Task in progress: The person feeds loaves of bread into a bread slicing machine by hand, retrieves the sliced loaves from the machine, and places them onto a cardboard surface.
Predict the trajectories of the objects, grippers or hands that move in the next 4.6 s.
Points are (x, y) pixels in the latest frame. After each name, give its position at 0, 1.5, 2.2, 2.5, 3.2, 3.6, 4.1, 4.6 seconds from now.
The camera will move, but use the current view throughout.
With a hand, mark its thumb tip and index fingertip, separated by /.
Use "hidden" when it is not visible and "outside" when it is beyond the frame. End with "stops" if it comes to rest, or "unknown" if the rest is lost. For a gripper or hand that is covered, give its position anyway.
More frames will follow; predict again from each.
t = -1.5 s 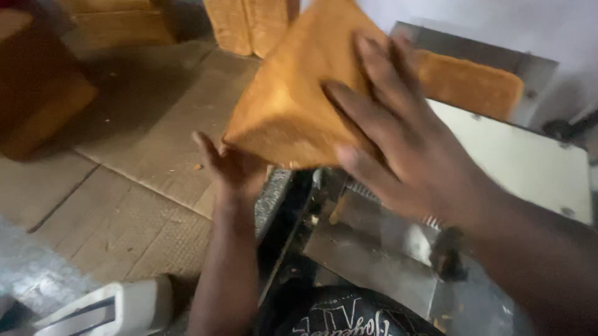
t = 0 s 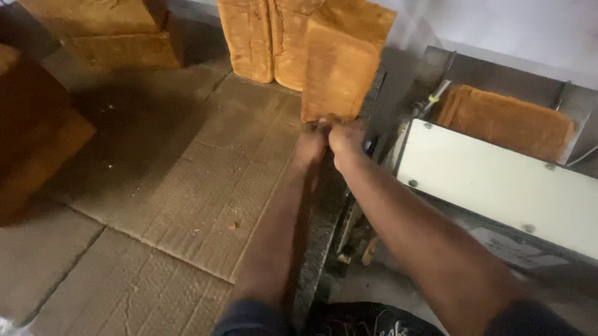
golden-brown bread loaf: (343, 63) (352, 40) (333, 32) stops
golden-brown bread loaf: (23, 98) (23, 98) (23, 98) outside outside outside outside (538, 72)
left hand: (323, 120)/(322, 126) (333, 94)/(333, 86) outside outside outside outside outside (504, 59)/(487, 43)
right hand: (339, 121)/(348, 110) (343, 81)/(342, 82) (185, 160)/(195, 138) outside/(27, 70) outside/(110, 4) outside outside (593, 87)/outside

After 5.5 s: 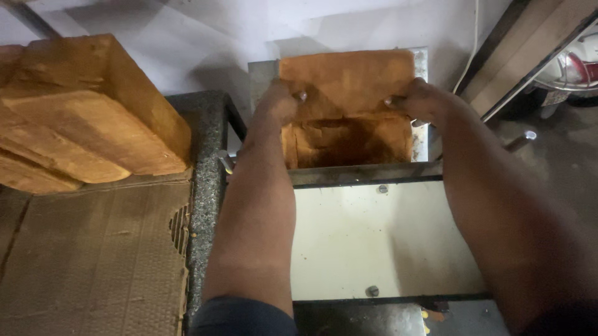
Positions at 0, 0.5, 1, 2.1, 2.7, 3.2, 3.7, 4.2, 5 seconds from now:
golden-brown bread loaf: (347, 85) (347, 87) (345, 88) (349, 150) hidden hidden hidden hidden hidden
left hand: (303, 92)/(285, 86) (306, 91)/(274, 65) (307, 95)/(276, 79) (345, 198)/(310, 174) (384, 318)/(354, 293) (343, 275)/(314, 262) (331, 270)/(319, 251) (338, 279)/(324, 262) (336, 273)/(326, 257)
right hand: (384, 102)/(395, 102) (385, 107)/(397, 107) (387, 109)/(398, 105) (368, 189)/(373, 157) (411, 308)/(421, 282) (417, 279)/(422, 254) (401, 280)/(410, 256) (407, 279)/(413, 253) (403, 287)/(416, 257)

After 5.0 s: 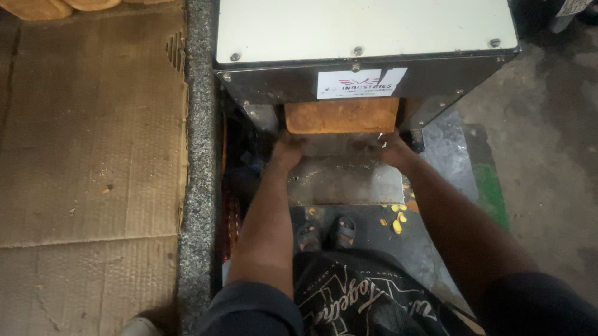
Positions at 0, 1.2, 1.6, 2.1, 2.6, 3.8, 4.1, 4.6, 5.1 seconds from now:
left hand: (307, 139)/(299, 127) (304, 146)/(300, 139) (304, 144)/(300, 136) (306, 144)/(302, 136) (334, 171)/(333, 159) (283, 137)/(279, 131) (296, 137)/(288, 128) (316, 132)/(304, 117) (319, 132)/(303, 116)
right hand: (367, 149)/(384, 127) (368, 151)/(378, 127) (367, 154)/(381, 126) (371, 146)/(389, 120) (369, 129)/(377, 115) (376, 126)/(384, 115) (373, 127)/(379, 116) (369, 141)/(371, 126) (365, 141)/(374, 121)

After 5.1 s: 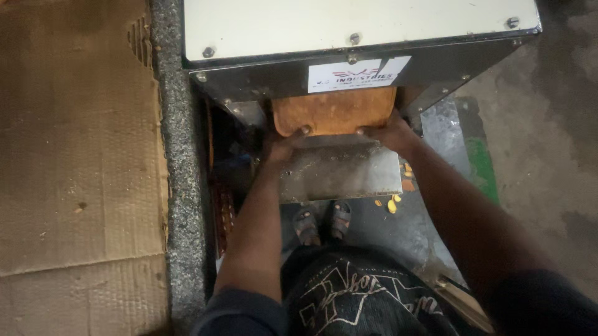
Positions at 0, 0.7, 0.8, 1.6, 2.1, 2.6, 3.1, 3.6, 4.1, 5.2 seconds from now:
golden-brown bread loaf: (334, 112) (336, 114) (336, 114) (328, 117) (330, 120) (331, 118) (329, 122) (331, 128) (350, 202) outside
left hand: (309, 128)/(290, 110) (302, 118)/(292, 111) (303, 118)/(289, 113) (298, 120)/(295, 113) (301, 127)/(286, 111) (299, 128)/(287, 113) (297, 129)/(288, 120) (301, 136)/(288, 126) (277, 190)/(283, 190) outside
right hand: (360, 131)/(367, 108) (365, 122)/(373, 103) (364, 121)/(372, 99) (356, 129)/(362, 101) (357, 132)/(360, 107) (355, 133)/(359, 107) (352, 139)/(357, 107) (355, 145)/(362, 107) (399, 200)/(403, 139) outside

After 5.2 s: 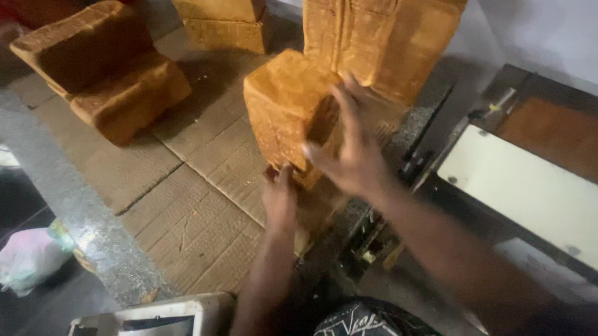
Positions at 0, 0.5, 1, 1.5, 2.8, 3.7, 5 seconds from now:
golden-brown bread loaf: (294, 114) (295, 87) (306, 49) stops
golden-brown bread loaf: (133, 101) (133, 101) (133, 101) (133, 101) (151, 99) (454, 17) outside
left hand: (288, 164)/(276, 165) (292, 143)/(285, 134) (292, 99)/(288, 88) (268, 93)/(266, 90) (148, 115)/(104, 100) outside outside
right hand: (304, 155)/(334, 92) (302, 149)/(317, 122) (301, 110)/(319, 90) (299, 107)/(317, 95) (285, 116)/(292, 113) outside outside

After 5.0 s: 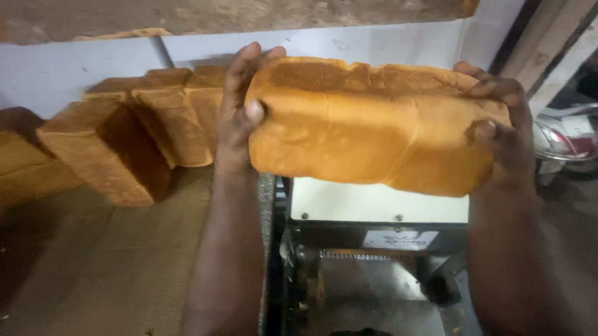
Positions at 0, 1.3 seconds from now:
golden-brown bread loaf: (374, 126) (359, 102)
left hand: (261, 115)/(262, 58) (333, 85)/(322, 87)
right hand: (478, 132)/(479, 101) (403, 95)/(408, 94)

